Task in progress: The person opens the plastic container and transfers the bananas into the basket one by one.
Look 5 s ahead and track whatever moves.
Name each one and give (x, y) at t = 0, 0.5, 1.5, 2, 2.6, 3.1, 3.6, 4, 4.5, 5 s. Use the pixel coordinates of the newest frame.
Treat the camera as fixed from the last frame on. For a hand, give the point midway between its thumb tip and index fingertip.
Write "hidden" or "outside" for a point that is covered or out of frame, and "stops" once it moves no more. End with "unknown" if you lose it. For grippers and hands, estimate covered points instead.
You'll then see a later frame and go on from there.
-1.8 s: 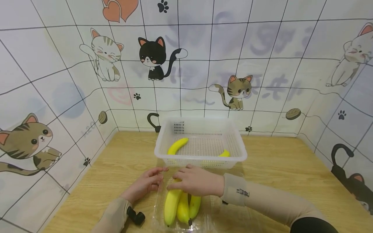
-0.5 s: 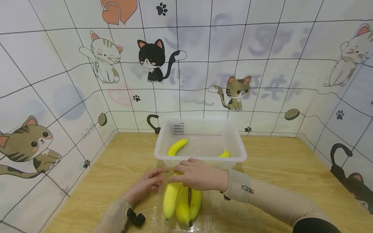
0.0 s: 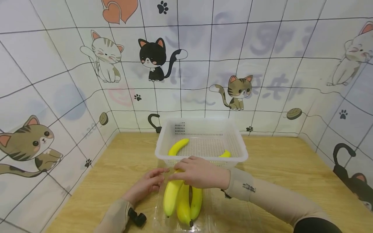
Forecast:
yellow banana: (173, 190) (173, 186) (175, 180) (176, 174) (177, 167) (177, 162) (179, 158) (180, 153) (180, 146) (183, 143)
right hand: (179, 181) (180, 178) (181, 173) (183, 168) (184, 161) (184, 157) (186, 154) (187, 149) (186, 143) (189, 139)

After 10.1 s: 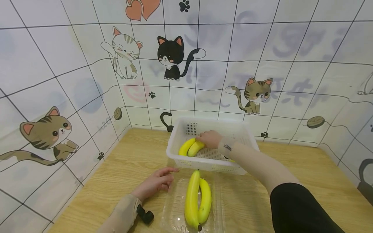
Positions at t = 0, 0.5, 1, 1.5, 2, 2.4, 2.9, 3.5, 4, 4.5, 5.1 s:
right hand: (203, 143) (203, 142) (203, 141) (207, 137) (203, 132) (200, 142) (192, 169) (193, 194) (193, 196) stops

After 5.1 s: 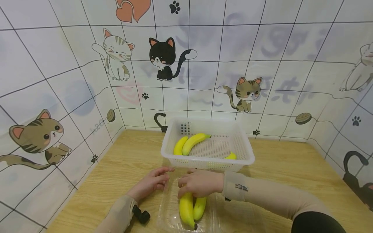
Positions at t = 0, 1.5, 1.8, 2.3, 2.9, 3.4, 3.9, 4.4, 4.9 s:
yellow banana: (186, 200) (183, 197) (182, 197) (180, 195) (179, 192) (177, 186) (177, 178) (180, 167) (183, 155)
right hand: (187, 195) (185, 190) (185, 191) (183, 189) (181, 186) (180, 178) (180, 171) (183, 160) (187, 148)

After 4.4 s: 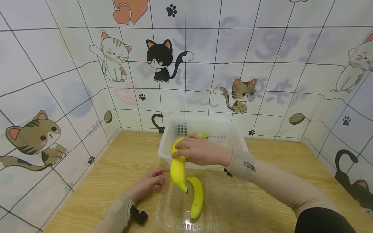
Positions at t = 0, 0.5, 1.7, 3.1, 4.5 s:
yellow banana: (178, 166) (180, 154) (187, 143) (189, 141) (192, 147)
right hand: (181, 160) (185, 148) (191, 139) (193, 139) (196, 145)

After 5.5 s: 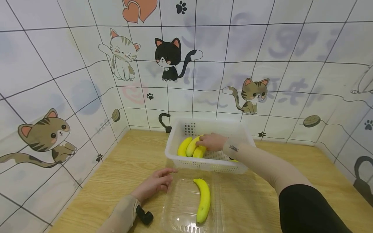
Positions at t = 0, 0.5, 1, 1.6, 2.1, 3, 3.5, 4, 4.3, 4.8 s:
yellow banana: (205, 198) (205, 198) (205, 198) (205, 198) (205, 198) (205, 198) (205, 199) (204, 199) (200, 200) (198, 201)
right hand: (203, 148) (203, 148) (203, 148) (205, 146) (205, 140) (201, 191) (203, 203) (202, 205) (198, 205) (197, 207)

